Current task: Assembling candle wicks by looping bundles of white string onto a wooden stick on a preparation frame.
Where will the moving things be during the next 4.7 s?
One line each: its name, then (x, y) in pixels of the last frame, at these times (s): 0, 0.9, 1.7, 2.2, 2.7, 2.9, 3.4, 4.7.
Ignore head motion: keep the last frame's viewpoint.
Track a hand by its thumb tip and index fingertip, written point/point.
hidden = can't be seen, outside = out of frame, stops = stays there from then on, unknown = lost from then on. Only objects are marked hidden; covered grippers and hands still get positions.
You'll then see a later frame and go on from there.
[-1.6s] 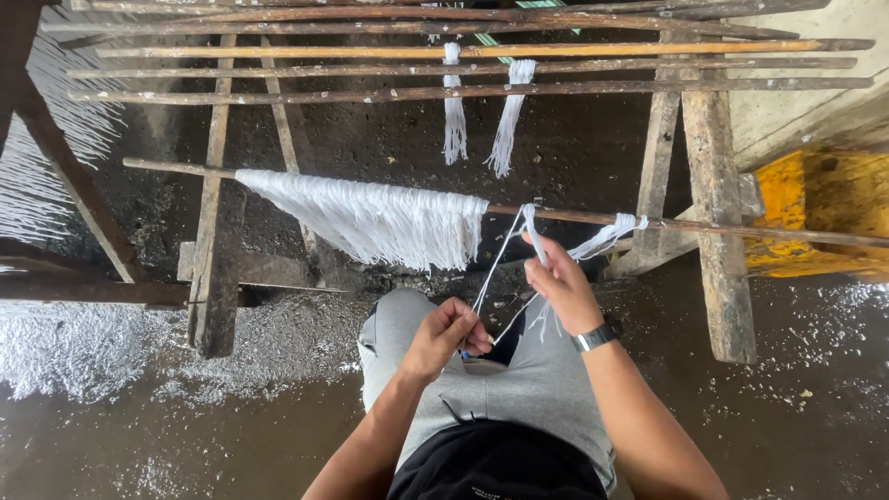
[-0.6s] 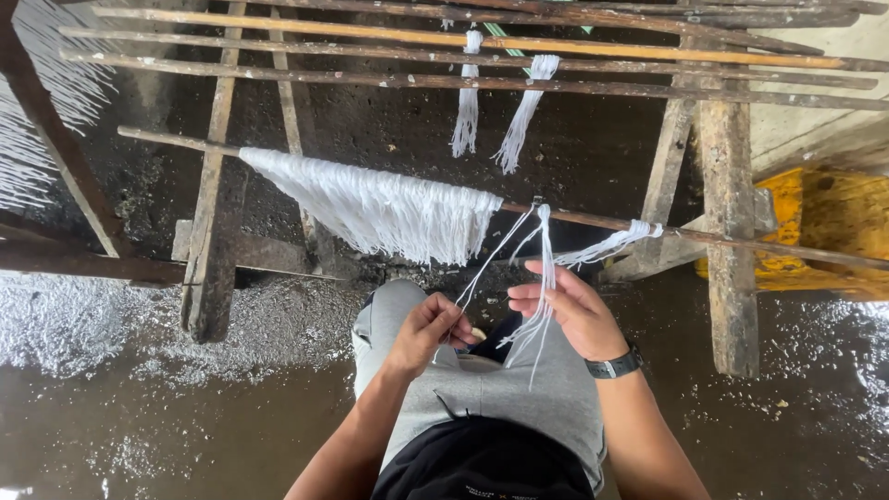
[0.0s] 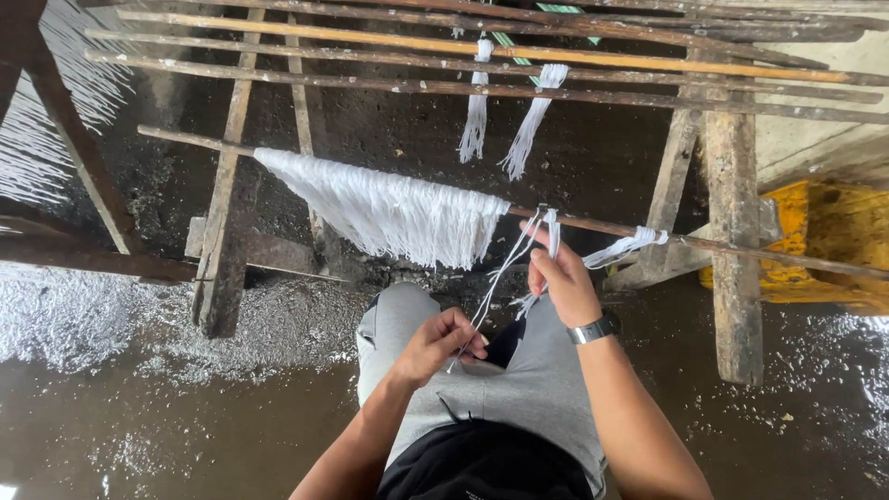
small white string bundle: (549, 253) (533, 287) hidden hidden hidden hidden hidden hidden
thin bunch of white strings: hidden hidden hidden (499, 233) (537, 267) (525, 272) (520, 278) (520, 268)
left hand: (472, 329)/(474, 335) (492, 349)/(492, 352) (635, 285)/(623, 257) (485, 266)/(491, 240) (495, 245)/(498, 217) (511, 265)/(523, 246) (514, 301)/(518, 293) (492, 293)/(496, 298)
right hand: (534, 254)/(527, 231) (497, 310)/(491, 312) (518, 327)/(513, 306) (506, 228)/(510, 213) (539, 242)/(537, 243) (528, 275)/(524, 267) (521, 291)/(524, 287) (551, 285)/(548, 288)

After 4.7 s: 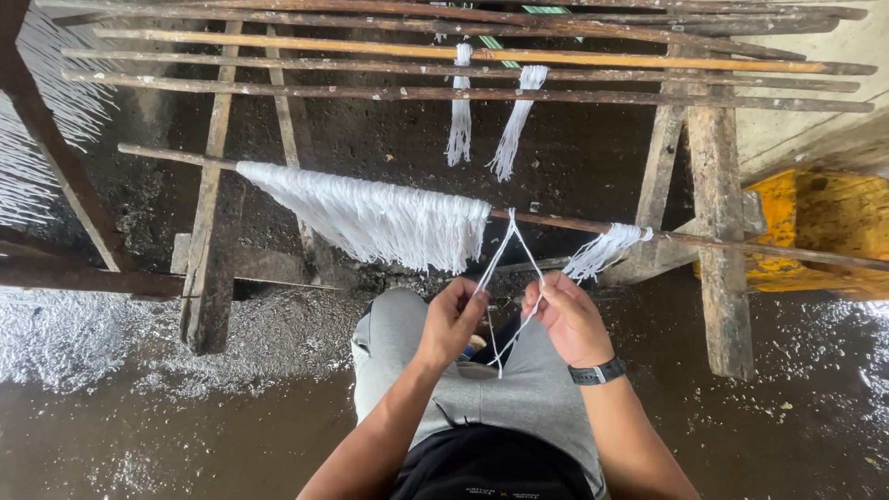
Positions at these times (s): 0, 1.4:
gathered white string bundle: (606, 249) (632, 244)
left hand: (484, 298)/(489, 303) (631, 287)/(628, 248)
right hand: (543, 287)/(540, 290) (687, 255)/(692, 229)

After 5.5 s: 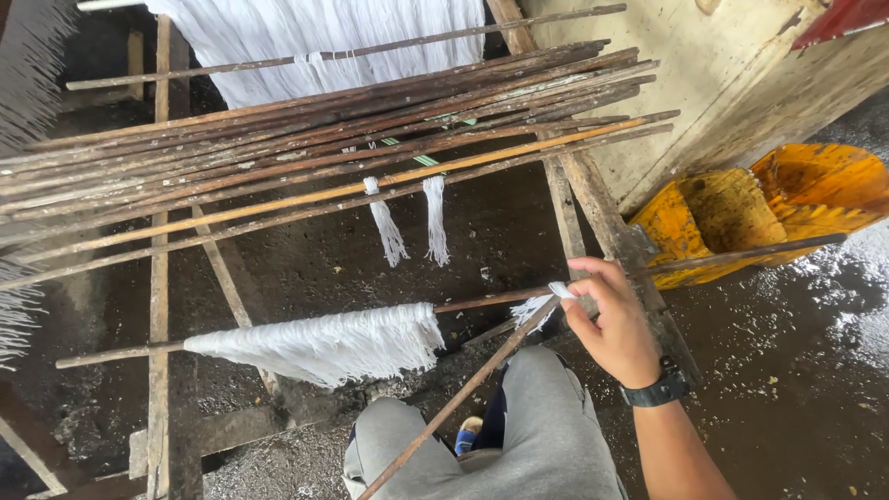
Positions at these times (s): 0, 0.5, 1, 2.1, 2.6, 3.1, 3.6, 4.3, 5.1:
gathered white string bundle: (542, 304) (548, 309) (520, 345) (852, 318) (840, 282) (816, 206) (456, 226) (438, 244) (385, 240)
speckled brown wooden stick: hidden hidden (490, 438) (642, 380) (614, 362) (560, 327) (402, 192) (371, 222) (407, 190)
wooden stick loaded with white strings: (465, 304) (465, 304) (465, 304) (483, 328) (467, 317) stops
right hand: (568, 302)/(573, 301) (592, 317)/(591, 297) (578, 284)/(548, 292) outside unknown

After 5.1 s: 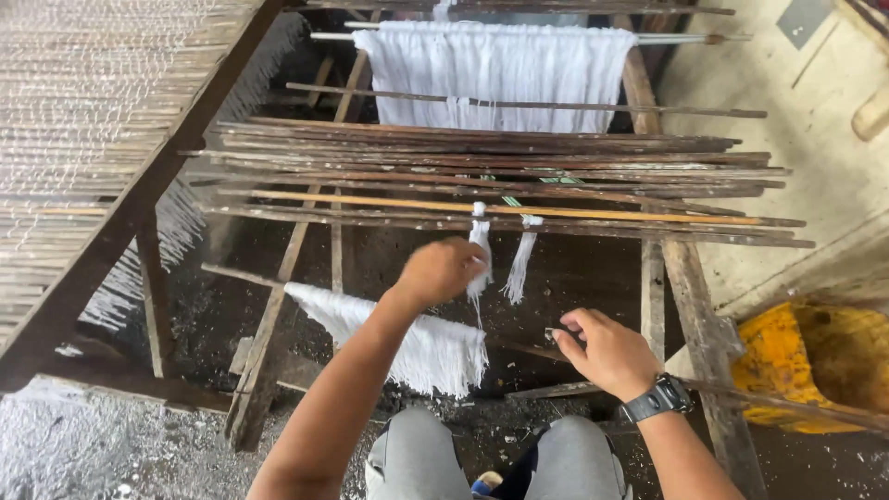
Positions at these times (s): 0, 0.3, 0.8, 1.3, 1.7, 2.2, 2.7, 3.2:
reddish-brown curved wooden stick: hidden hidden hidden hidden hidden (503, 184) (572, 151) (527, 199)
left hand: (480, 269)/(482, 261) (476, 288)/(472, 267) (438, 262)/(432, 258) (463, 235)/(463, 224) (480, 226)/(479, 226) (489, 195)/(488, 163) (489, 155)/(495, 144) (504, 222)/(523, 202)
right hand: (557, 335)/(564, 324) (557, 335)/(564, 325) (562, 336)/(574, 320) (568, 338)/(579, 322) (568, 332)/(577, 316) (563, 329)/(567, 315) (567, 330)/(576, 314) (567, 324)/(580, 311)

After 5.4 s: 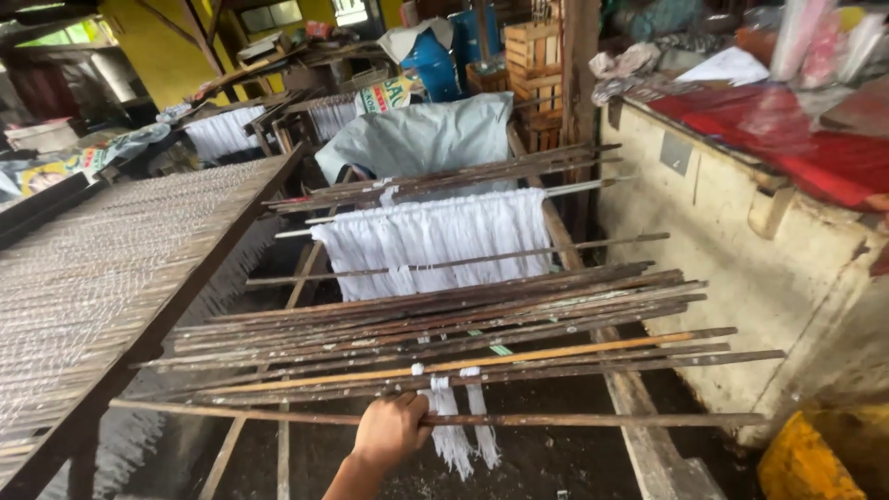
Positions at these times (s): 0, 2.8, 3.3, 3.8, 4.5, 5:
reddish-brown curved wooden stick: (444, 419) (421, 422) (435, 414) (433, 405) outside (403, 436)
left hand: (425, 421)/(418, 418) (424, 419)/(422, 420) (453, 431)/(426, 410) (449, 431)/(440, 405) outside (453, 468)/(449, 455)

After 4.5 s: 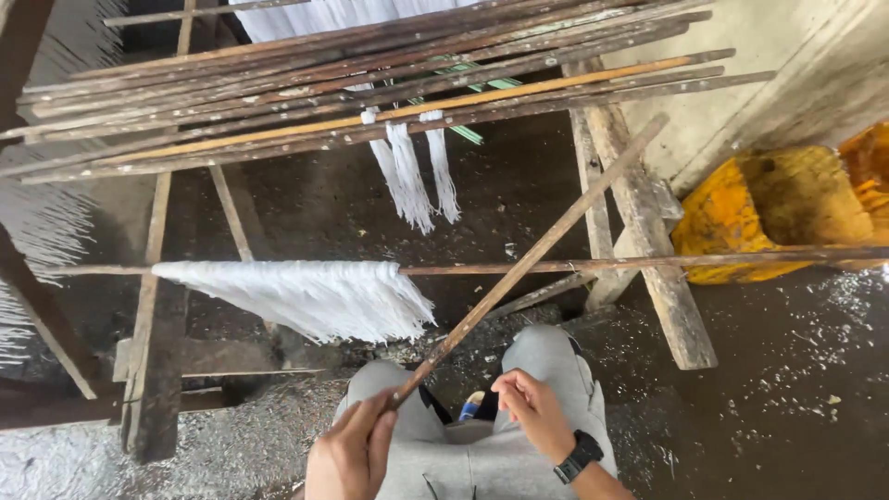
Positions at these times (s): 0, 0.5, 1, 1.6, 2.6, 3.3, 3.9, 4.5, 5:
reddish-brown curved wooden stick: (406, 389) (355, 191) (388, 189) stops
slim white string bundle: hidden hidden hidden hidden (455, 284) (457, 284) (467, 300) (464, 323) (482, 306)
small white string bundle: hidden hidden hidden hidden hidden (437, 293) (453, 303) (447, 326) (426, 298)
left hand: (389, 415)/(394, 391) (413, 197)/(407, 187) (318, 202)/(311, 218) (341, 233)/(328, 250) (352, 219)/(336, 232) (355, 220)/(337, 232) (348, 221)/(332, 231) (463, 343)/(450, 321) (438, 309)/(442, 310)
right hand: (501, 386)/(493, 395) (477, 380)/(475, 382) (469, 351)/(466, 346) (485, 257)/(459, 266) (470, 254)/(467, 256) (424, 281)/(431, 288) (447, 316)/(444, 319) (468, 357)/(463, 344) (486, 315)/(481, 312)

